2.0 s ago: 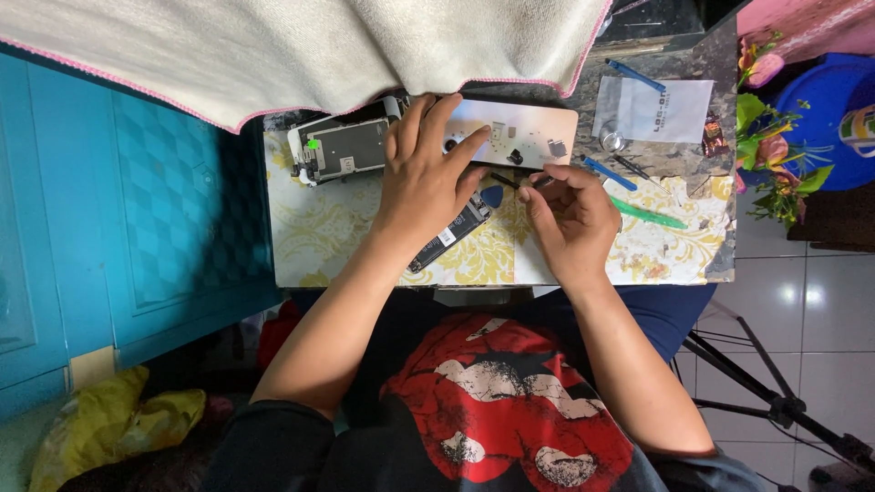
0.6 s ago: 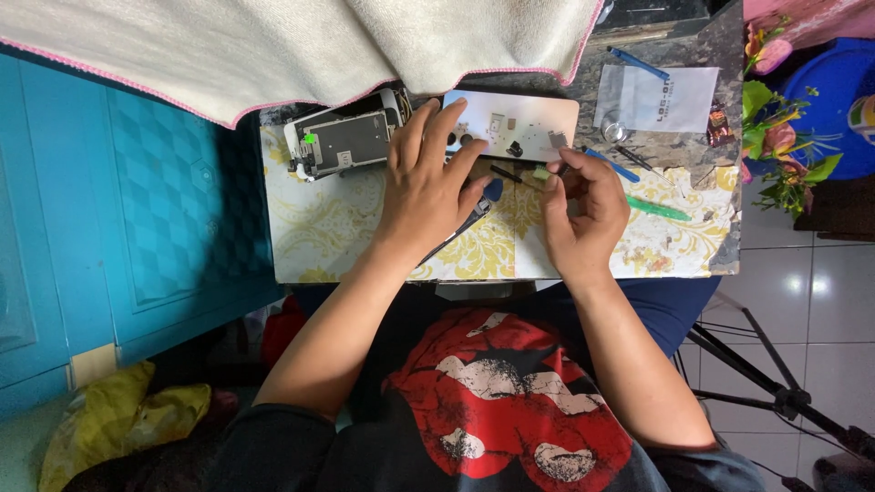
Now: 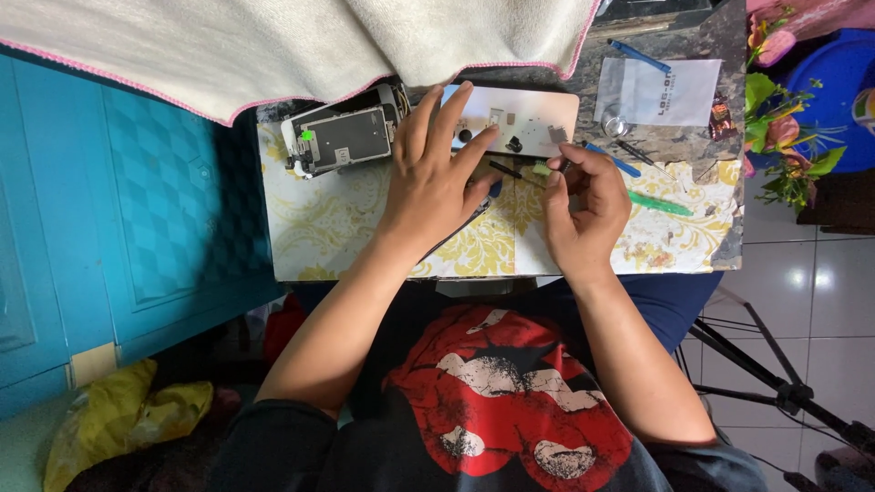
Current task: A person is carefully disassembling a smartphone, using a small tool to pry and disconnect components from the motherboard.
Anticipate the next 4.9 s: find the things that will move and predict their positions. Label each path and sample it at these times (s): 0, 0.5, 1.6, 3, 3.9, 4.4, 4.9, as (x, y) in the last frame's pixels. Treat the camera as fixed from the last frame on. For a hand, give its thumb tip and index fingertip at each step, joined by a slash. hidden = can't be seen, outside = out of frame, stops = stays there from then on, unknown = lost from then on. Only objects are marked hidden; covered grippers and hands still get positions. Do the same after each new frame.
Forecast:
opened smartphone body with exposed battery: (457, 227) (457, 227) (457, 227) (457, 227) (457, 227) (435, 205) (436, 210)
black precision screwdriver: (563, 165) (565, 165) (580, 166) (556, 223) (544, 177) (544, 173) (514, 171)
left hand: (493, 169)/(494, 131) (489, 165)/(482, 128) (500, 180)/(484, 175) (496, 220)/(489, 223) (495, 185)/(489, 175) (468, 225)/(450, 201) (462, 238)/(463, 198)
right hand: (558, 173)/(563, 150) (558, 173)/(564, 151) (599, 167)/(614, 146) (545, 226)/(604, 209) (532, 185)/(575, 167) (535, 179)/(576, 160) (508, 174)/(539, 154)

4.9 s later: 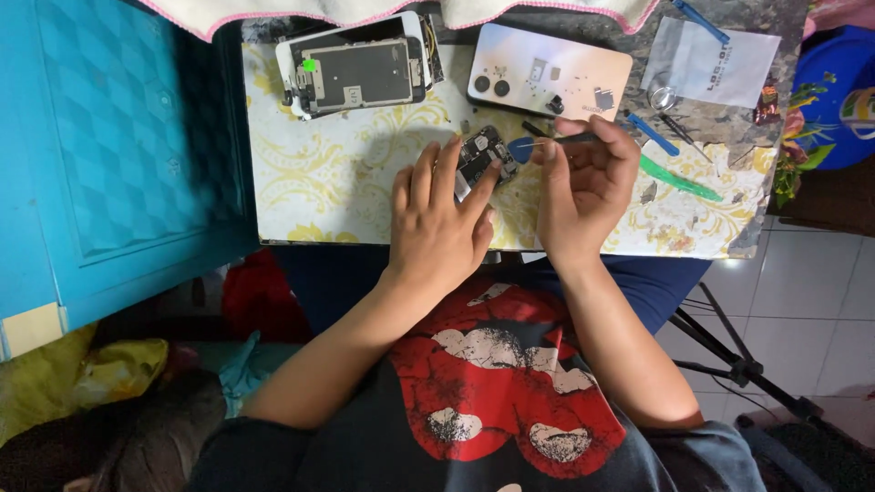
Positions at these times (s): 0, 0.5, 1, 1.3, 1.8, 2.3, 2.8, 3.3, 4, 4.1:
black precision screwdriver: (563, 139) (517, 141) (513, 140) (511, 142) (503, 147) (500, 148) (502, 148) stops
left hand: (487, 209)/(497, 164) (477, 201)/(490, 162) stops
right hand: (553, 142)/(598, 123) (508, 146)/(522, 125) (506, 146)/(520, 126) (506, 146)/(518, 127) (502, 150)/(505, 136) (499, 150)/(503, 136) (501, 151)/(506, 141) (503, 151)/(509, 139) stops

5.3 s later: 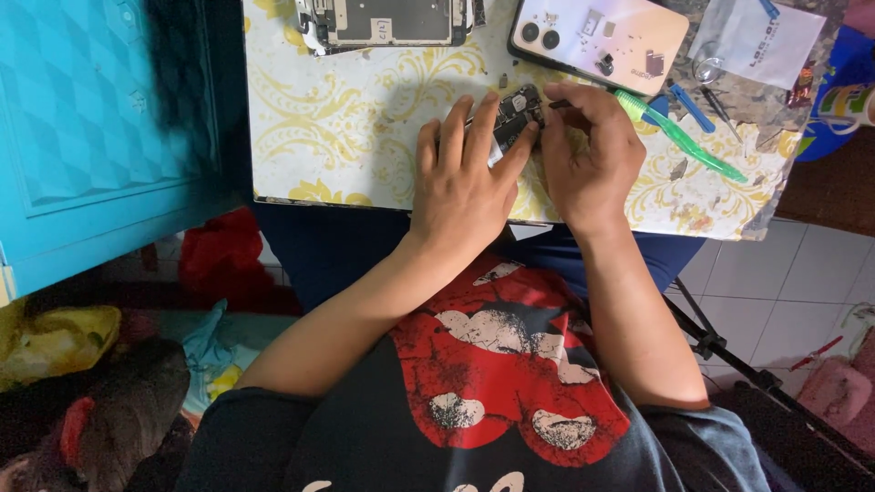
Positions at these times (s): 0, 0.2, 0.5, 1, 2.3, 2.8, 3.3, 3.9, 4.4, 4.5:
opened smartphone body with exposed battery: (496, 128) (496, 129) (502, 132) (504, 134) (511, 114) (560, 136) (544, 154) (535, 155) (523, 153) (520, 152)
black precision screwdriver: (559, 104) (561, 103) (606, 119) (616, 125) stops
left hand: (509, 159)/(530, 127) (507, 159)/(528, 127) (508, 150)/(530, 126) (525, 162)/(518, 110) (438, 74)/(506, 51) (504, 119)/(529, 74) (522, 143)/(526, 89) (516, 147)/(519, 96) (505, 145)/(506, 93) (502, 144)/(501, 93)
right hand: (556, 108)/(561, 92) (557, 107)/(563, 92) (596, 117)/(608, 70) (562, 139)/(556, 152) (501, 124)/(505, 94) (551, 97)/(596, 21) (567, 91)/(562, 86) (592, 114)/(580, 100) (604, 98)/(582, 90) (591, 108)/(583, 87)

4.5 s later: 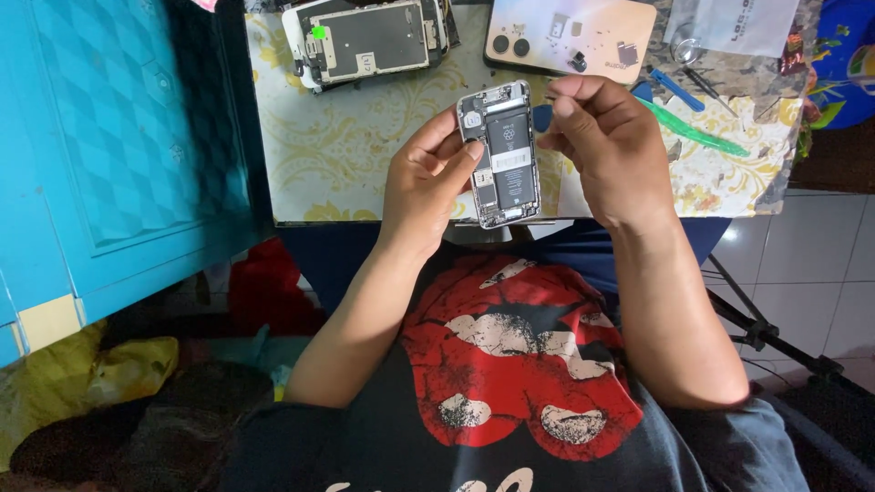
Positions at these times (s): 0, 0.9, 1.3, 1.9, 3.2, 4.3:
opened smartphone body with exposed battery: (499, 154) (497, 155) (497, 154) (474, 159) (542, 145) (443, 158)
left hand: (478, 149)/(476, 103) (470, 154)/(470, 103) (477, 140)/(467, 85) (426, 140)/(414, 117) (463, 151)/(457, 103) (467, 176)/(449, 102)
right hand: (561, 105)/(554, 87) (535, 121)/(533, 113) (535, 118)/(520, 130) (508, 191)/(496, 159) (566, 181)/(560, 151) (524, 139)/(529, 136)

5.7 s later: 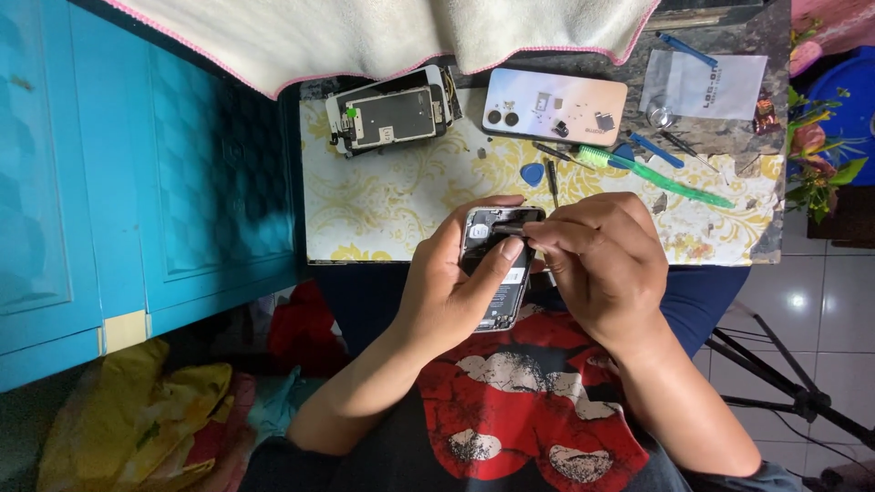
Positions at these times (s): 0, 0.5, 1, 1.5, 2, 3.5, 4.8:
opened smartphone body with exposed battery: (496, 268) (485, 257) (490, 268) (476, 269) (468, 262) (494, 221) (483, 213)
black precision screwdriver: (552, 182) (552, 182) (552, 182) (552, 182) (552, 182) (555, 165) (642, 145)
small metal bracket: (509, 230) (499, 211) (505, 217) (491, 217) (483, 217) hidden hidden
left hand: (513, 242)/(512, 198) (497, 223)/(498, 216) (502, 230)/(504, 243) (482, 222)/(486, 243) (477, 217)/(474, 240) (512, 240)/(501, 194) (507, 163)/(503, 152)
right hand: (539, 231)/(532, 231) (529, 211)/(515, 214) (541, 239)/(534, 217) (527, 241)/(518, 223) (518, 238)/(509, 226) (567, 199)/(559, 183) (630, 160)/(690, 118)

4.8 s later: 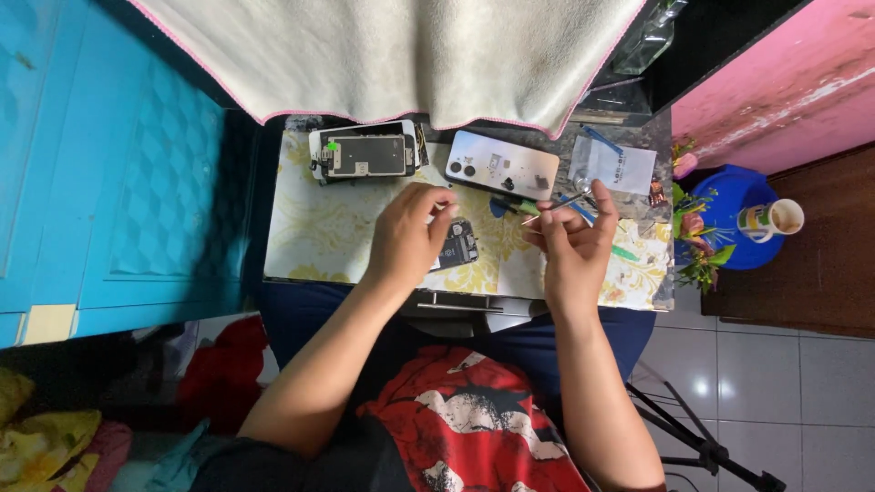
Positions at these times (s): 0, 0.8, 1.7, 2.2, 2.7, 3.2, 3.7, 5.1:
opened smartphone body with exposed battery: (443, 246) (443, 246) (443, 246) (443, 246) (431, 235) (426, 249) stops
black precision screwdriver: (561, 205) (550, 241) (526, 224) (526, 204) (518, 205) (482, 222) (470, 225) (468, 229)
left hand: (455, 208)/(453, 199) (485, 229)/(487, 227) (477, 216)/(480, 215) (481, 204)/(484, 199) (454, 239)/(442, 206) (458, 278)/(451, 253) stops
right hand: (551, 215)/(593, 189) (534, 246)/(593, 230) (511, 233)/(558, 229) (512, 215)/(552, 203) (511, 215)/(546, 201) (475, 236)/(502, 215) (473, 237)/(487, 221) (468, 239)/(483, 224)

